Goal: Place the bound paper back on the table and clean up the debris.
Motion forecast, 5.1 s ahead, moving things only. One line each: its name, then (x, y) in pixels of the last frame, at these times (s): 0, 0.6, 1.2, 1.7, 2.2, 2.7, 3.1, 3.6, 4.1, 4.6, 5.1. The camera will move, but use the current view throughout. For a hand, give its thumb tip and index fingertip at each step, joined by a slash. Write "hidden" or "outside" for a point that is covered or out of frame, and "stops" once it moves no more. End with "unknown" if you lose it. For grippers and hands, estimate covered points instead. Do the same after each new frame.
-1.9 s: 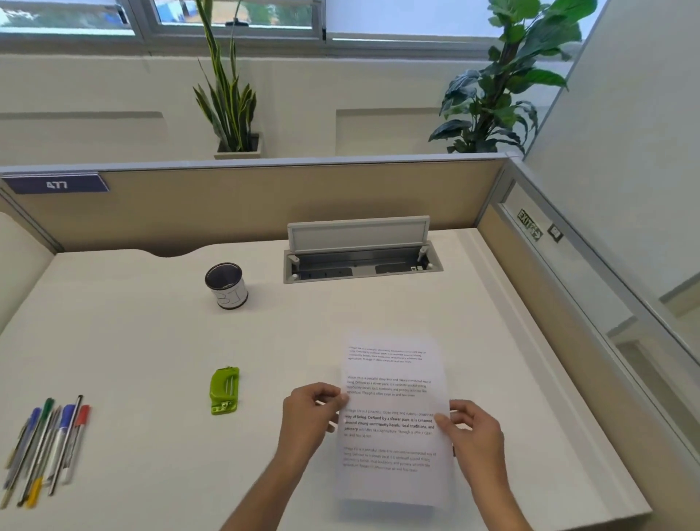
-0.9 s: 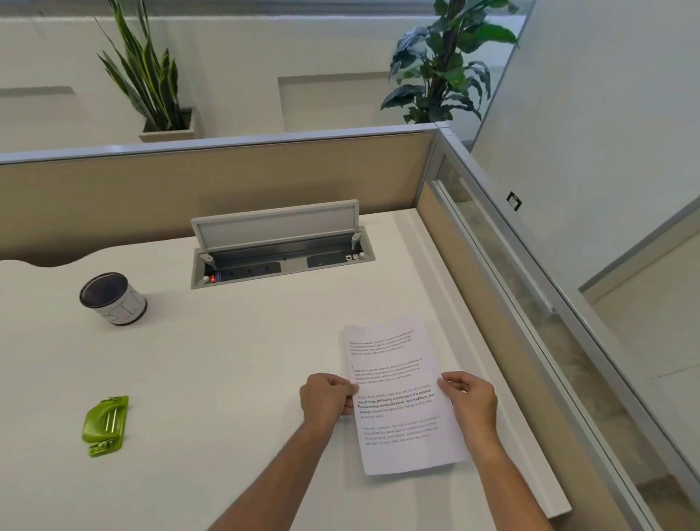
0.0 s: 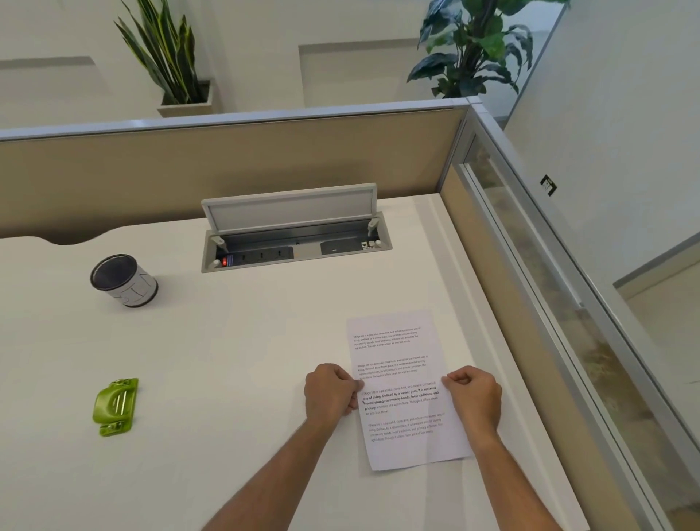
green hole punch: (116, 406) (116, 406) (116, 406) (116, 406) (117, 406) (117, 408) (49, 417) (20, 441) outside (3, 450) outside
left hand: (361, 386)/(350, 390) (342, 399)/(327, 407) (187, 460)/(180, 463) (95, 432)/(91, 427) (117, 438)/(115, 370) (117, 434)/(120, 383) (55, 445)/(52, 396) (24, 475)/(37, 410) outside/(5, 432) (8, 491)/(29, 414) (91, 443)/(95, 398)
right hand: (445, 381)/(448, 386) (450, 391)/(458, 406) (278, 462)/(284, 475) (157, 454)/(159, 465) (144, 444)/(136, 448) (143, 449)/(139, 447) (146, 448)/(139, 446) (125, 445)/(104, 444) outside (81, 447)/(79, 426) (99, 431)/(125, 378)

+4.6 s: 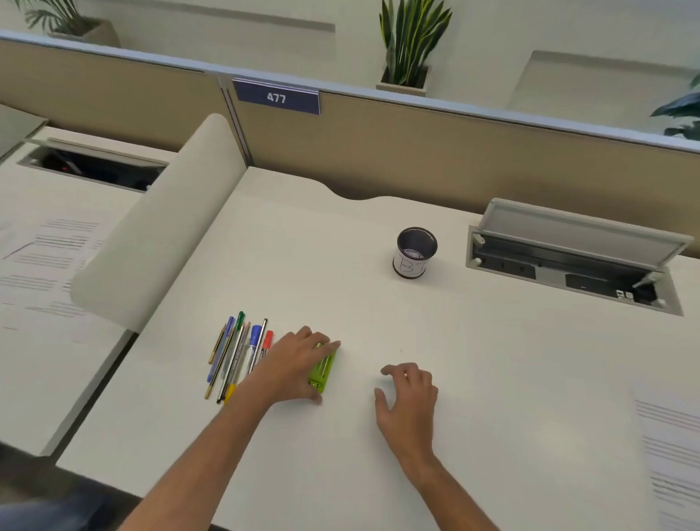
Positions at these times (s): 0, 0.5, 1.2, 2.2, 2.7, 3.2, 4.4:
tiny paper scraps: (401, 350) (401, 350) (401, 350) (401, 350) (401, 350) (398, 345) (430, 273)
left hand: (322, 406)/(334, 344) (375, 392)/(380, 352) (369, 363)/(382, 337) (371, 362)/(382, 337) (371, 363)/(381, 336) (370, 362)/(381, 336) (406, 301)/(393, 267)
right hand: (379, 396)/(382, 376) (395, 388)/(411, 346) (394, 373)/(403, 348) (405, 355)/(407, 356) (409, 366)/(409, 355) (397, 349)/(400, 348) (428, 272)/(427, 277)

